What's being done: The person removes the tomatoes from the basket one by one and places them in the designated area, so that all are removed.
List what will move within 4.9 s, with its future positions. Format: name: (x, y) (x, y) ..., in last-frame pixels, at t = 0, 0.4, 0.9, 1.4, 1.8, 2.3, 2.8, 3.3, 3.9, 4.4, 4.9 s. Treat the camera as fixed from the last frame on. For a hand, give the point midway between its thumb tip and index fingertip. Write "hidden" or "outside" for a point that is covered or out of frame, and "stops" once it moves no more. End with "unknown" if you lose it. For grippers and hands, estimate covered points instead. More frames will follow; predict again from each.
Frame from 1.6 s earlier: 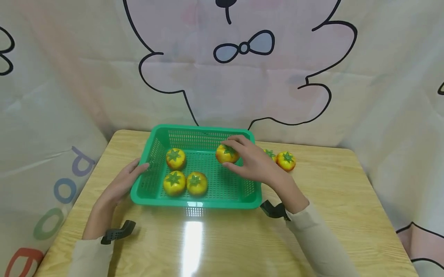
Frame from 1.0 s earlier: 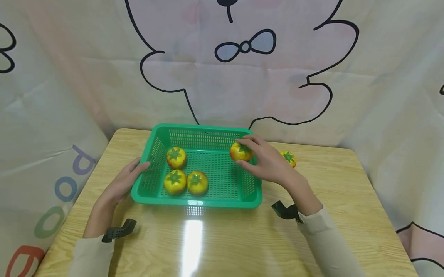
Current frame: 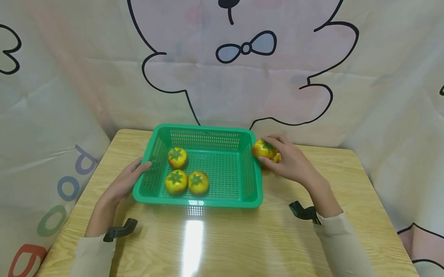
yellow-red tomato: (264, 150) (273, 150) (282, 151) (293, 153) (299, 155) (306, 157) (310, 162) (309, 166) stops
right hand: (265, 149) (274, 149) (282, 150) (293, 153) (299, 155) (307, 157) (311, 161) (309, 164) stops

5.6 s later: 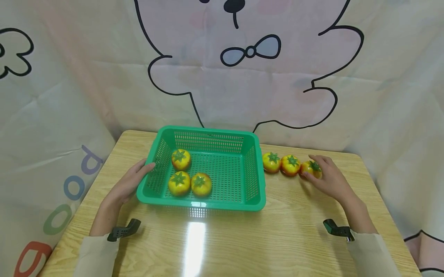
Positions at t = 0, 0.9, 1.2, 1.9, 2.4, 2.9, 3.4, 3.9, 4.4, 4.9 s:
right hand: (311, 166) (297, 160) (287, 159) (251, 156) (227, 161) (213, 164) (203, 173) (199, 178) (197, 185) (197, 188)

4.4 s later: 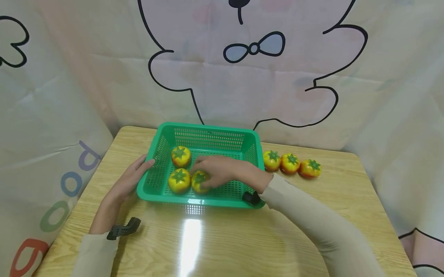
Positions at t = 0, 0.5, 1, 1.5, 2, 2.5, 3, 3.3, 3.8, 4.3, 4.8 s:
yellow-red tomato: (201, 182) (200, 182) (200, 180) (205, 177) (213, 172) (219, 167) (228, 164) (233, 163) (246, 164) (265, 163) (275, 167)
right hand: (198, 182) (197, 186) (197, 184) (201, 180) (209, 174) (216, 169) (226, 166) (232, 166) (245, 166) (264, 164) (276, 168)

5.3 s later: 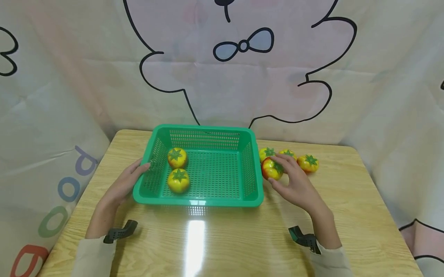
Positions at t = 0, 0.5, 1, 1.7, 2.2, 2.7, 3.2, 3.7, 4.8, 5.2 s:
right hand: (274, 170) (271, 174) (271, 176) (271, 176) (272, 176) (271, 175) (274, 174) (272, 169) (247, 159) (228, 159)

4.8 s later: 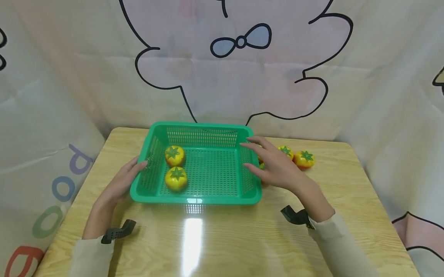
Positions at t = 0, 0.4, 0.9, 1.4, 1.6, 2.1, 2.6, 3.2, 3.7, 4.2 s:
yellow-red tomato: (176, 178) (176, 178) (176, 178) (176, 178) (176, 178) (176, 178) (175, 180) (174, 181) (178, 179) (185, 175)
right hand: (245, 156) (226, 157) (207, 158) (187, 166) (180, 168) (173, 173) (173, 180) (172, 183) (175, 183) (183, 178)

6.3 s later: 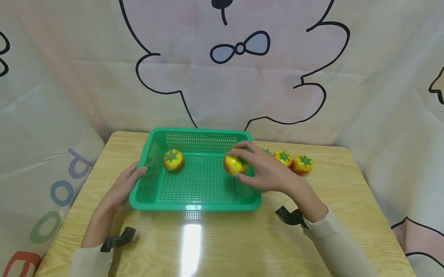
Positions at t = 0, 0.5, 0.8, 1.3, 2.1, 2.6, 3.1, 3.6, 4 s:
yellow-red tomato: (235, 163) (246, 164) (251, 163) (265, 162) (281, 168) (288, 176) (289, 180) stops
right hand: (234, 166) (245, 168) (252, 166) (266, 163) (282, 171) (289, 178) (291, 181) (288, 183) (287, 184)

